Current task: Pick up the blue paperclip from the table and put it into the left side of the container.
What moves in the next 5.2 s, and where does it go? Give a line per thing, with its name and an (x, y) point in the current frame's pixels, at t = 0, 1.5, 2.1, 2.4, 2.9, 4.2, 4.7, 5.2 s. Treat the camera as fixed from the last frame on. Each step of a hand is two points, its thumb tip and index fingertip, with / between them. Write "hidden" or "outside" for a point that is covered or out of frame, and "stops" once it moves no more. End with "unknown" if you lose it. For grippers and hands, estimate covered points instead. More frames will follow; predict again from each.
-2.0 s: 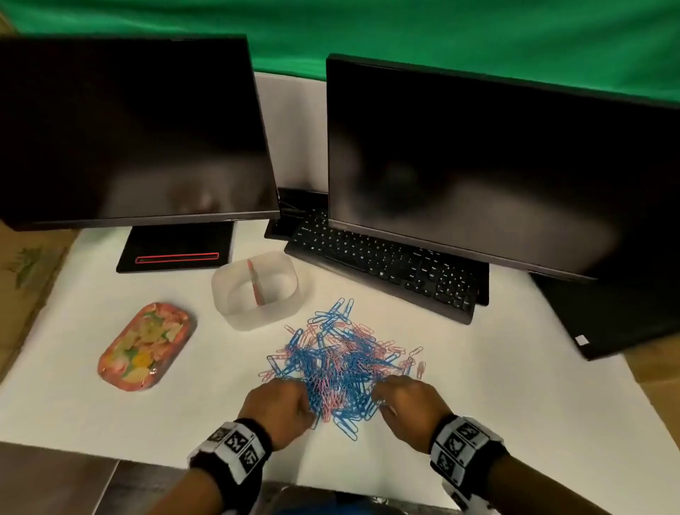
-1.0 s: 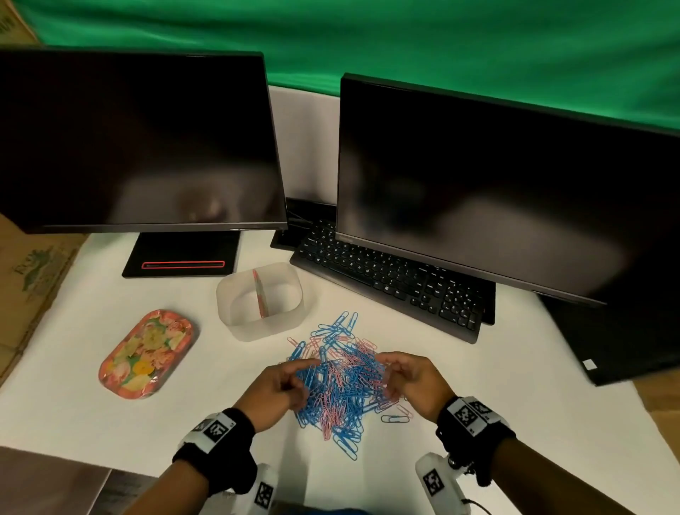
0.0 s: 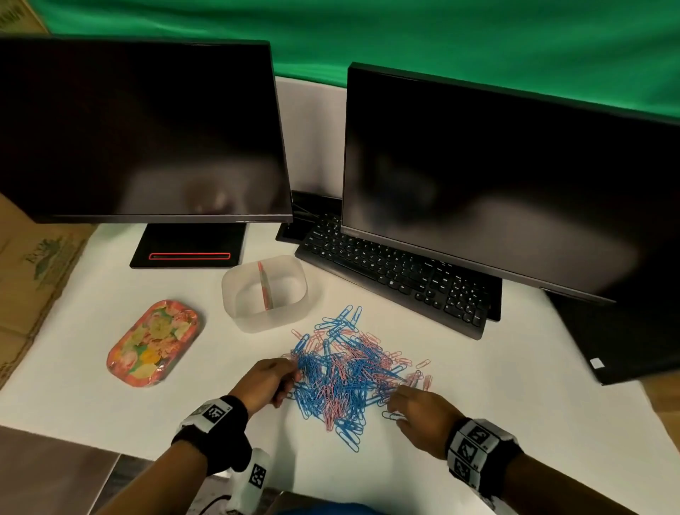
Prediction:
pile of blue and pink paperclips: (344, 374) (344, 374) (344, 374) (330, 368) (340, 365) (345, 367) stops
first small bunch of blue paperclips: hidden (270, 291) (257, 297) (251, 300) stops
left hand: (296, 361)/(297, 381) (236, 287)/(244, 283) (249, 297)/(256, 294) (271, 373)/(289, 364) (275, 362)/(281, 363) (290, 383)/(292, 379) (293, 374)/(297, 364) (291, 382)/(287, 382)
right hand: (398, 412)/(387, 401) (259, 291)/(253, 284) (301, 292)/(289, 292) (342, 392)/(335, 391) (367, 399)/(361, 394) (402, 384)/(399, 398) (375, 406)/(375, 399) (392, 459)/(388, 444)

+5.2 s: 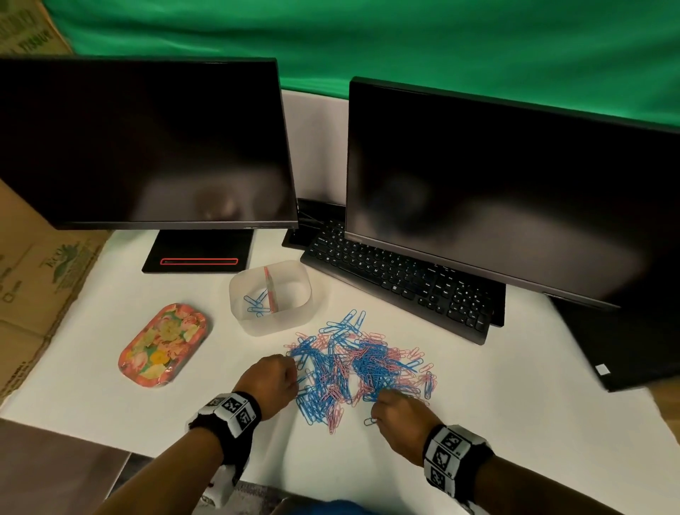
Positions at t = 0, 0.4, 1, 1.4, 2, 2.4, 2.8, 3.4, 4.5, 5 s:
pile of blue and pink paperclips: (352, 370) (352, 370) (352, 370) (352, 370) (352, 370) (348, 363) (324, 362) stops
third small bunch of blue paperclips: hidden hidden hidden hidden hidden hidden hidden hidden (291, 378) (254, 291)
left hand: (295, 384)/(291, 384) (283, 372)/(294, 359) (238, 296)/(244, 293) (232, 281)/(241, 276) (308, 400)/(311, 390) (293, 404)/(305, 381) (301, 383)/(298, 378) (273, 369)/(294, 359) (277, 382)/(282, 381) (243, 290)/(254, 286)
right hand: (395, 463)/(390, 448) (389, 426)/(373, 417) (281, 321)/(279, 322) (258, 292)/(252, 289) (349, 407)/(333, 392) (357, 440)/(345, 423) (319, 391)/(321, 386) (323, 371)/(316, 374) (310, 383)/(312, 389) (248, 288)/(243, 288)

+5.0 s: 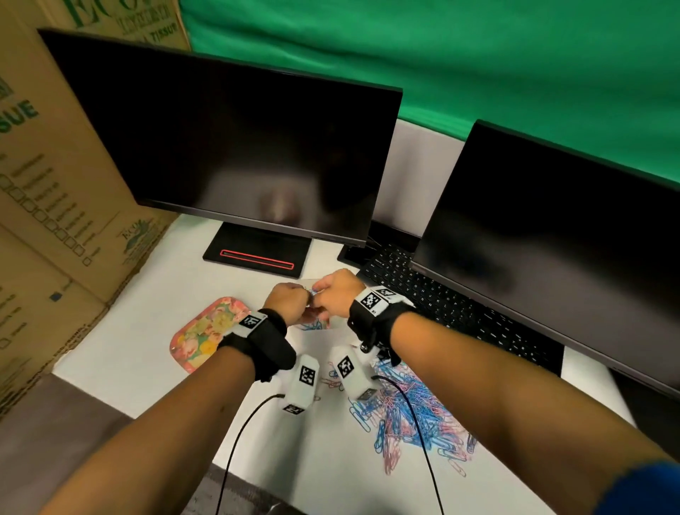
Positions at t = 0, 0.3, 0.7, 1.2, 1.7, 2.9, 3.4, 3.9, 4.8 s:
pile of blue and pink paperclips: (409, 414) (409, 414) (403, 401) (412, 413) (391, 415) stops
fourth small bunch of blue paperclips: hidden hidden hidden hidden hidden (436, 405) (427, 393) (418, 380) (317, 305)
left hand: (305, 300)/(316, 298) (334, 316)/(338, 296) (367, 456)/(396, 420) (367, 444)/(379, 422) (360, 400)/(353, 398) (355, 393)/(369, 365) (374, 391)/(381, 387) (348, 368)/(363, 370) (294, 294)/(302, 292)
right hand: (314, 300)/(308, 298) (380, 339)/(367, 324) (423, 468)/(426, 424) (438, 444)/(432, 407) (419, 414)/(419, 405) (435, 388)/(427, 387) (386, 388)/(391, 391) (404, 379)/(403, 382) (320, 296)/(318, 293)

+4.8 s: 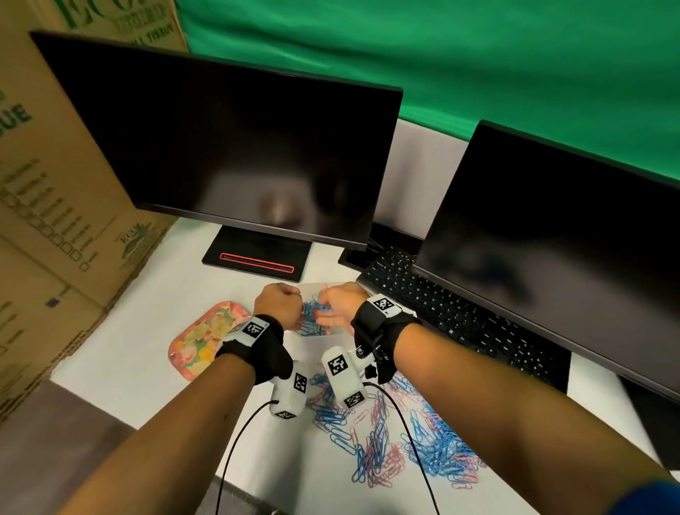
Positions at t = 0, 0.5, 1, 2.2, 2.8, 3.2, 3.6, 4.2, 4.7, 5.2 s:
fifth small bunch of blue paperclips: hidden hidden hidden (361, 338) (312, 279) (308, 318) (308, 318) hidden hidden hidden
left hand: (294, 300)/(302, 297) (310, 361)/(314, 364) (318, 378)/(320, 380) (305, 302)/(313, 294) (274, 333)/(286, 332) (307, 366)/(309, 360) (304, 373)/(305, 373) (295, 387)/(304, 369) (301, 379)/(309, 372) (301, 370)/(312, 365)
right hand: (320, 302)/(318, 299) (379, 359)/(365, 362) (355, 381)/(365, 385) (359, 335)/(358, 320) (308, 286)/(300, 276) (325, 291)/(311, 286) (359, 360)/(345, 361) (356, 369)/(350, 362) (364, 369)/(353, 360) (359, 368)/(354, 370)

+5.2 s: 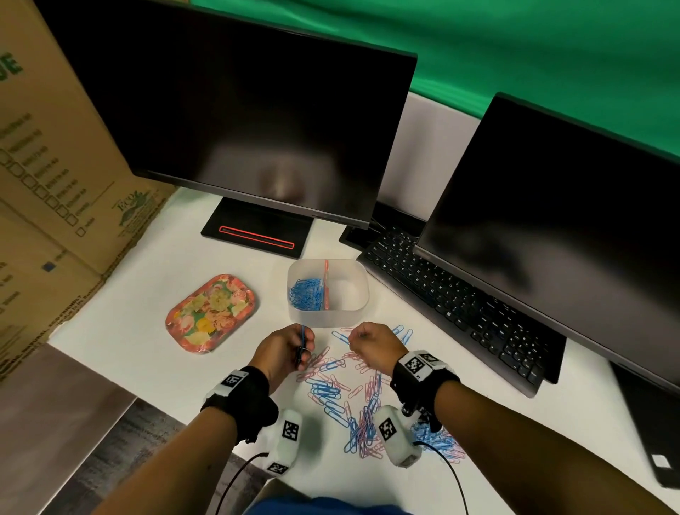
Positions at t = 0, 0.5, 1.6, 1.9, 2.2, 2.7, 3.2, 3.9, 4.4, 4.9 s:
sixth small bunch of blue paperclips: (301, 346) hidden hidden (293, 323) (302, 289) (307, 292) hidden hidden hidden hidden
seventh small bunch of blue paperclips: hidden hidden (348, 343) (350, 338) (325, 291) (311, 294) hidden hidden hidden hidden
left hand: (298, 344)/(310, 340) (328, 362)/(328, 359) (321, 351)/(330, 352) (302, 305)/(312, 298) (301, 274)/(308, 274) (301, 268)/(305, 265) (328, 379)/(336, 373) (334, 371)/(340, 372) (333, 359)/(343, 353) (341, 357)/(335, 366)
right hand: (356, 344)/(351, 347) (351, 338)/(351, 332) (348, 343)/(350, 344) (343, 324)/(343, 332) (325, 284)/(322, 283) (325, 284)/(319, 277) (393, 372)/(379, 370) (390, 377)/(385, 374) (403, 379)/(393, 370) (407, 369)/(408, 370)

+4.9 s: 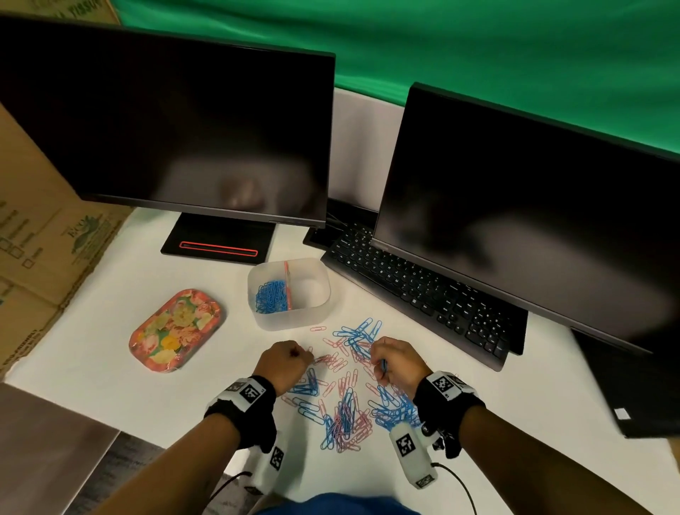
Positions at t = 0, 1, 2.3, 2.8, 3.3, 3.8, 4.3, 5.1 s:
blue paperclip: hidden hidden (296, 389) (292, 380) (291, 382) (282, 334) (268, 293) hidden
blue paperclip: hidden hidden hidden (308, 401) (300, 406) (297, 392) (284, 297) hidden
left hand: (310, 356)/(306, 366) (281, 356)/(291, 347) (290, 385)/(291, 381) (285, 378)/(288, 374) (287, 377)/(283, 377) (276, 345)/(281, 340) (264, 294)/(257, 288) (341, 429)/(340, 425)
right hand: (375, 359)/(375, 360) (382, 331)/(381, 335) (322, 383)/(320, 384) (320, 395)/(315, 389) (312, 394)/(306, 391) (302, 386)/(300, 388) (289, 301)/(284, 297) (361, 415)/(350, 407)

